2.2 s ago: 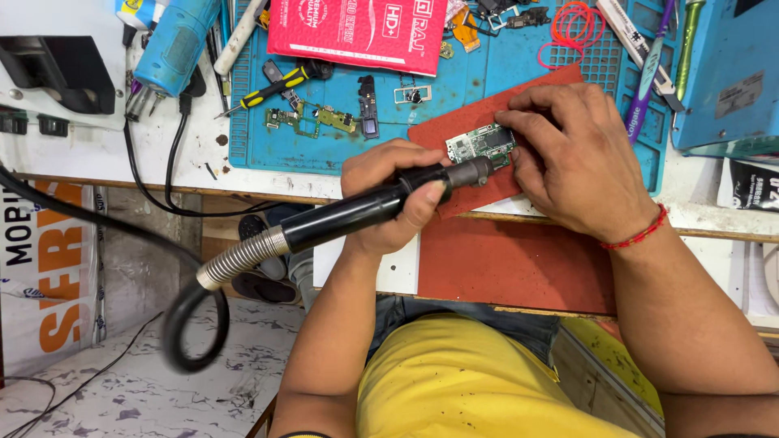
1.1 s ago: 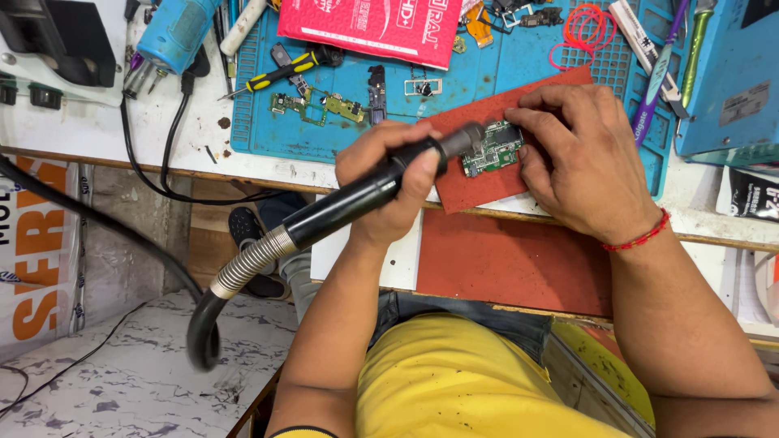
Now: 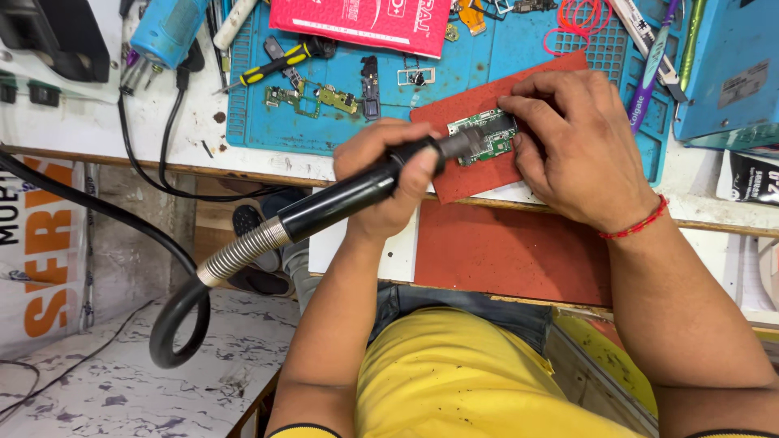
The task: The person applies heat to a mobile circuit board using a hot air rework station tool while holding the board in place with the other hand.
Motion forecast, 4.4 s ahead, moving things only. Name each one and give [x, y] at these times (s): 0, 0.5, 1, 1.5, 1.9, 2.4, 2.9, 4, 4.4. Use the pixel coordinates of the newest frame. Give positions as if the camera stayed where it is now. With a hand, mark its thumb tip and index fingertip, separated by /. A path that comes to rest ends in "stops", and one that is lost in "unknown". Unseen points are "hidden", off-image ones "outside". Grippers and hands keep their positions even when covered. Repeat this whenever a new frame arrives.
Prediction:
left hand: [432, 156]/[424, 131] [432, 146]/[422, 123] [446, 169]/[436, 145] [450, 171]/[438, 144] [441, 157]/[432, 129] [449, 170]/[438, 140] [450, 174]/[439, 144] [434, 148]/[420, 122] [452, 186]/[445, 156]

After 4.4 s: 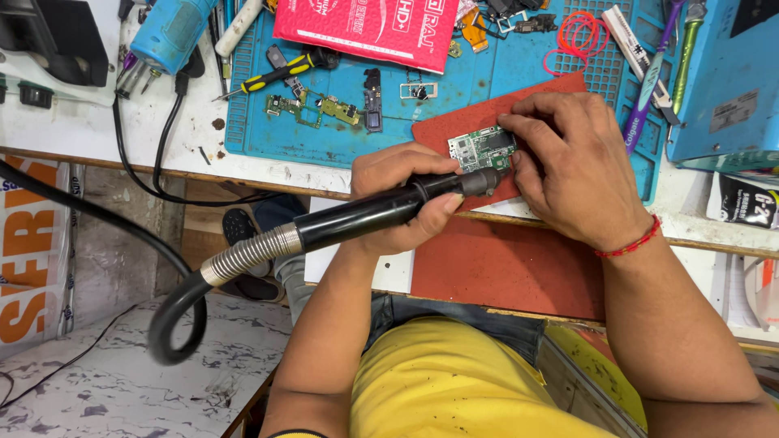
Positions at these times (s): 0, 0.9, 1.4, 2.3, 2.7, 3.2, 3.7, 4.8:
black hot air wand with hose: [368, 214] [361, 206] [359, 202] [350, 202] [363, 214] [357, 209] [356, 211] [344, 195]
left hand: [457, 198]/[451, 168] [445, 177]/[436, 149] [446, 177]/[438, 151] [432, 163]/[424, 138] [452, 195]/[443, 168] [442, 194]/[440, 169] [438, 192]/[435, 163] [422, 151]/[416, 129]

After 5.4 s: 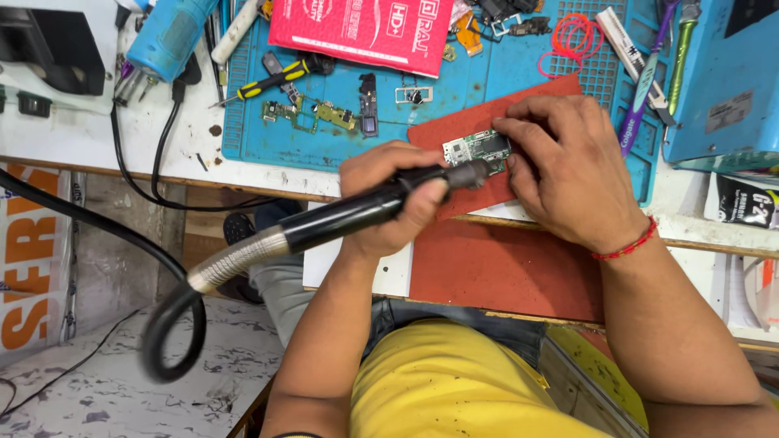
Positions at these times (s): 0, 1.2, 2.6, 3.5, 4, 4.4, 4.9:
black hot air wand with hose: [357, 213] [352, 215] [310, 131] [325, 136] [335, 134] [351, 138] [342, 137]
left hand: [441, 185]/[432, 162] [438, 191]/[434, 163] [413, 88]/[424, 93] [420, 103]/[432, 98] [427, 119]/[439, 106] [435, 117]/[442, 106] [427, 120]/[433, 106]

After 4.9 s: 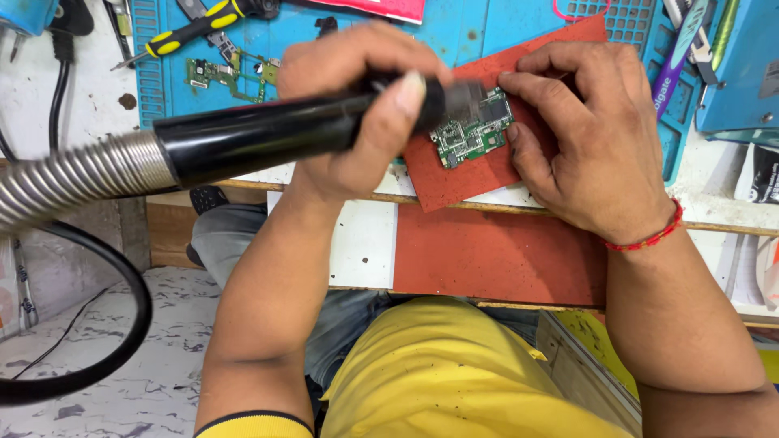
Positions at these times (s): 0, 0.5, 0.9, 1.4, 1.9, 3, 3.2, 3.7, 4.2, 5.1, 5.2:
black hot air wand with hose: [298, 129] [288, 135] [286, 146] [259, 145] [225, 111] [298, 129] [300, 127] [299, 123] [291, 136] [298, 139] [309, 145]
left hand: [416, 102]/[423, 78] [412, 104]/[420, 79] [423, 130]/[431, 98] [403, 129]/[413, 108] [346, 66]/[342, 71] [400, 110]/[411, 87] [400, 108]/[407, 85] [414, 85]/[424, 62] [406, 96]/[417, 75] [417, 107]/[427, 79] [427, 118]/[441, 86]
right hand: [517, 128]/[514, 85] [519, 128]/[513, 82] [516, 124]/[510, 79] [528, 130]/[514, 89] [525, 133]/[511, 94] [503, 129]/[509, 92] [507, 130]/[506, 85] [518, 115]/[516, 67] stops

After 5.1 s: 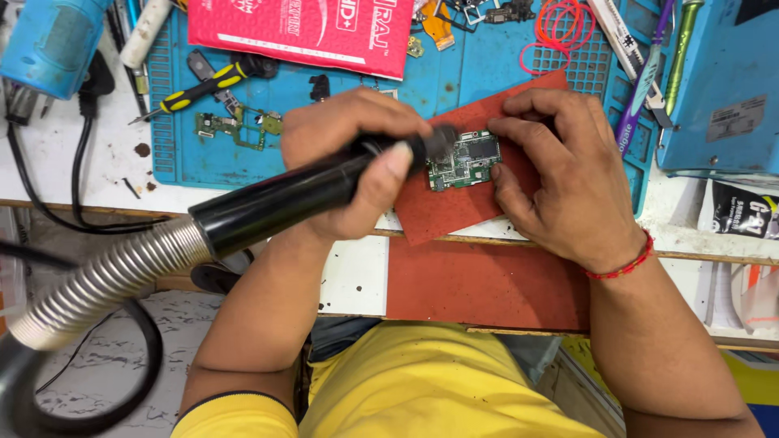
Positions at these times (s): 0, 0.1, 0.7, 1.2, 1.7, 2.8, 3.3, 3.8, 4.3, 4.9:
black hot air wand with hose: [304, 196] [314, 201] [297, 196] [312, 189] [301, 197] [296, 193] [304, 199] [317, 207] [307, 193] [287, 177]
left hand: [406, 169]/[415, 142] [415, 178]/[428, 149] [401, 172]/[418, 149] [413, 168]/[424, 138] [412, 177]/[423, 150] [403, 171]/[417, 141] [406, 173]/[414, 144] [421, 178]/[427, 145] [410, 160]/[418, 132] [401, 157]/[410, 128]

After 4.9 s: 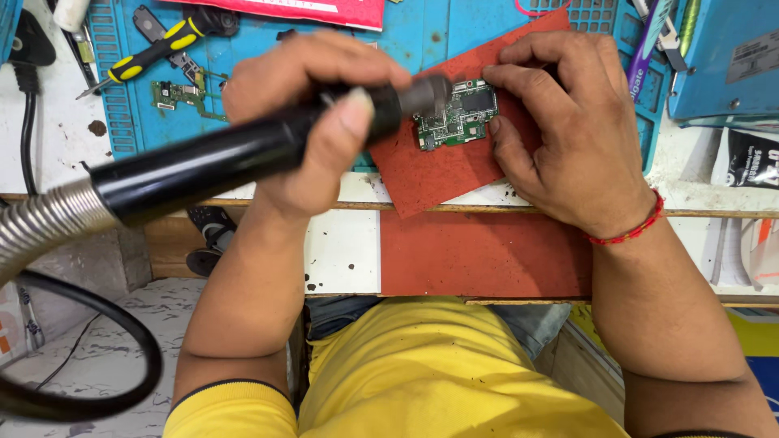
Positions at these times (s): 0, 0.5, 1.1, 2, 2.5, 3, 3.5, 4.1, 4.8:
black hot air wand with hose: [243, 153] [261, 163] [260, 184] [247, 188] [262, 176] [262, 184] [261, 173] [256, 189] [251, 187]
left hand: [375, 122]/[387, 88] [384, 135]/[395, 96] [386, 150]/[397, 109] [373, 168]/[394, 122] [380, 145]/[394, 108] [383, 149]/[400, 110] [384, 143]/[392, 104] [385, 161]/[399, 121] [384, 164]/[402, 122]

